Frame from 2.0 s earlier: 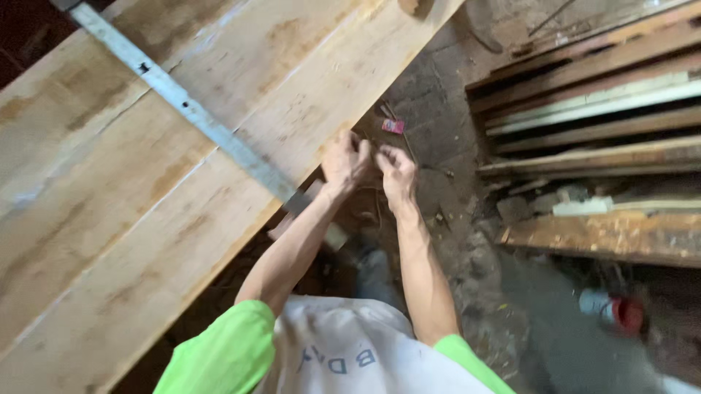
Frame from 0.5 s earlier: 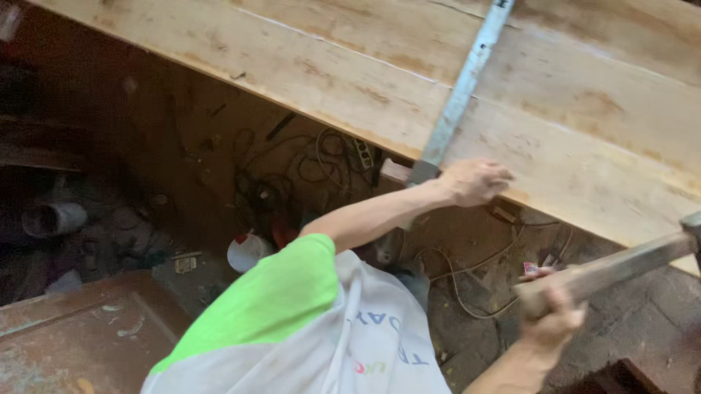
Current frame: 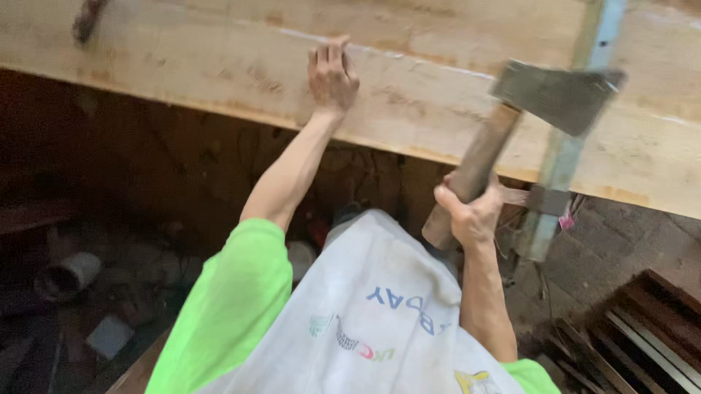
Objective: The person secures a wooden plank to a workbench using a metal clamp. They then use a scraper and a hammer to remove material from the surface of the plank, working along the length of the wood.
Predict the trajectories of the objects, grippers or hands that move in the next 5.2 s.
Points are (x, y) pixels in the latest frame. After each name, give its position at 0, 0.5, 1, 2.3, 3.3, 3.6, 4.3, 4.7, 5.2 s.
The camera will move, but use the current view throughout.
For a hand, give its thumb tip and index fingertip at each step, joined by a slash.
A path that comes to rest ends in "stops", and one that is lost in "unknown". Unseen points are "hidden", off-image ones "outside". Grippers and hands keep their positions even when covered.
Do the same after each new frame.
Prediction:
hatchet with wooden handle: (495, 134) (387, 106) (395, 115) (410, 88) (391, 92) (396, 81) (409, 70) (403, 78) (401, 74)
left hand: (345, 57)/(347, 45) (336, 27)/(332, 30) (354, 157)/(352, 139) (368, 4)/outside (368, 14)/outside (369, 16)/outside (374, 13)/outside (374, 7)/outside outside
right hand: (442, 189)/(460, 171) (381, 146)/(404, 133) (391, 159)/(410, 147) (389, 115)/(404, 121) (381, 107)/(410, 100) (381, 110)/(405, 112) (397, 101)/(422, 103) (387, 107)/(410, 113) (387, 106)/(411, 105)

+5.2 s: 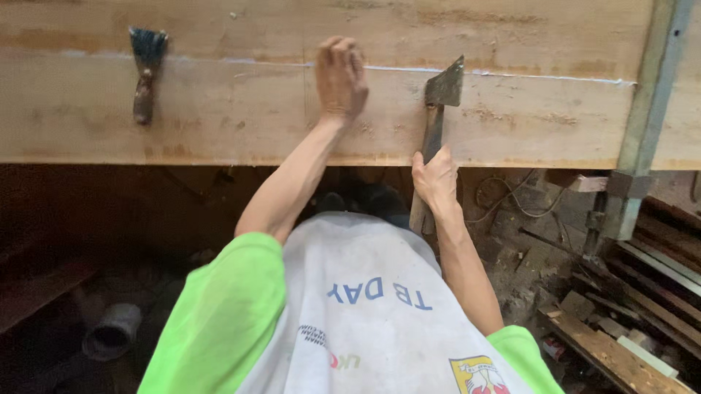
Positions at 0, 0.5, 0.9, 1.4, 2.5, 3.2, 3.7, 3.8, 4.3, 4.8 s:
hatchet with wooden handle: (434, 129) (411, 133) (368, 127) (450, 90) (382, 107) (158, 175) outside outside outside outside
left hand: (354, 52)/(352, 43) (293, 63)/(287, 60) (297, 69)/(293, 60) (328, 62)/(321, 58) (326, 63)/(314, 54) (146, 219)/(150, 217) (22, 234)/(40, 232) (0, 232)/(20, 230) outside outside
right hand: (418, 153)/(440, 147) (395, 165)/(403, 168) (357, 154)/(377, 147) (434, 104)/(437, 119) (367, 135)/(371, 136) (171, 213)/(187, 215) (3, 262)/(22, 251) outside outside outside

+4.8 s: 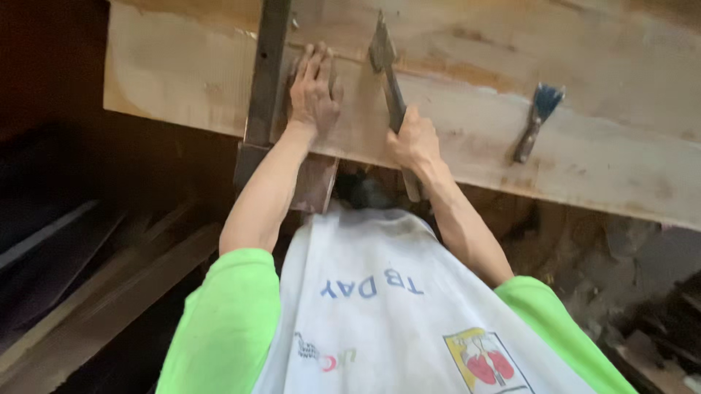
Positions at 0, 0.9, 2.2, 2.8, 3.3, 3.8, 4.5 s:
hatchet with wooden handle: (393, 96) (382, 100) outside (353, 29) (373, 54) (330, 152) (274, 131)
left hand: (335, 85)/(327, 55) (343, 84)/(331, 46) (336, 79)/(322, 49) (341, 82)/(324, 57) (334, 68)/(323, 43) (303, 148)/(297, 147) (209, 250)/(220, 260)
right hand: (390, 140)/(407, 128) (369, 130)/(381, 127) (348, 16)/(378, 7) (350, 70)/(368, 70) (369, 76)/(387, 67) (331, 180)/(334, 185) (257, 142)/(257, 152)

